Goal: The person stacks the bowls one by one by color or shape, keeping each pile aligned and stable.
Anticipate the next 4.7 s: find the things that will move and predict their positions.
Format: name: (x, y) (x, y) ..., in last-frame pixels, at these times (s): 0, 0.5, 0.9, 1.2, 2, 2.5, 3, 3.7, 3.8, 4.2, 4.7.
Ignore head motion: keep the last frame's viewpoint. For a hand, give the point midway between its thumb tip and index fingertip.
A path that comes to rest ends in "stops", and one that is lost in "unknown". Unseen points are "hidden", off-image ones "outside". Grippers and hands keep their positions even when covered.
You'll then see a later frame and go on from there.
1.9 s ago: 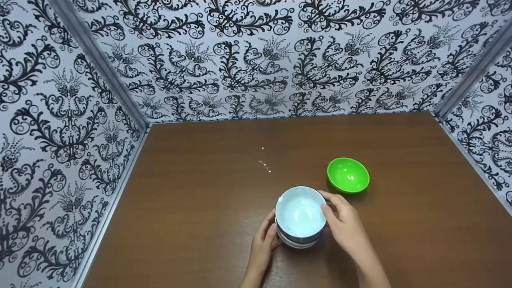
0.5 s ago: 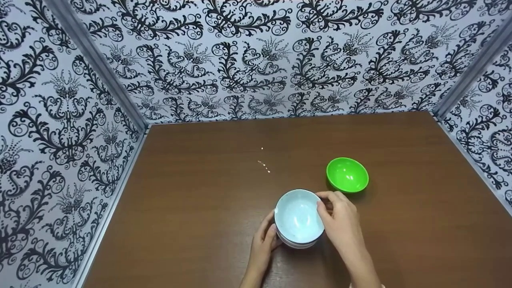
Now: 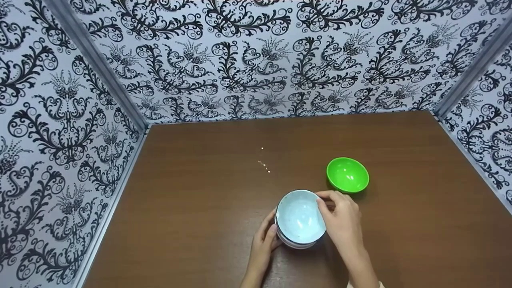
right hand: (318, 199) (318, 200) (317, 200) (317, 201) (317, 202) (317, 202) (316, 203) (320, 202) (320, 202) (324, 199) (336, 198)

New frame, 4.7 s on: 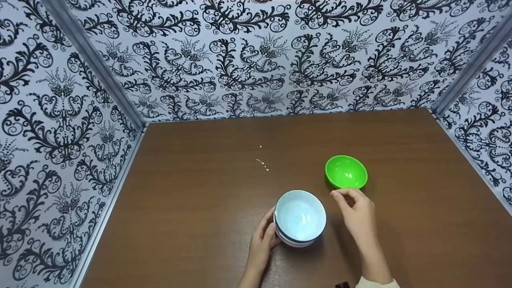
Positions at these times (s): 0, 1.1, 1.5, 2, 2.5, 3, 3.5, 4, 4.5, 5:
right hand: (335, 196) (352, 196) (354, 199) (359, 198) (366, 193) (365, 190) (365, 188) stops

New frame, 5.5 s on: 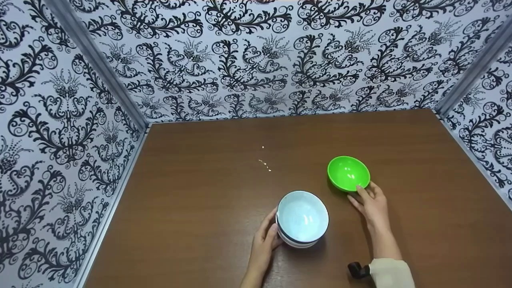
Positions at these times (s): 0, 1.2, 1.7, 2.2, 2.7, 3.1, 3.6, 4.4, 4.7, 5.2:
green plastic bowl: (349, 174) (348, 175) (348, 171) (344, 168) (335, 173) (328, 179) (319, 190) (310, 206) (309, 209) (305, 214)
right hand: (365, 186) (365, 188) (366, 183) (362, 179) (354, 180) (347, 185) (339, 189) (329, 195) (327, 196) (324, 199)

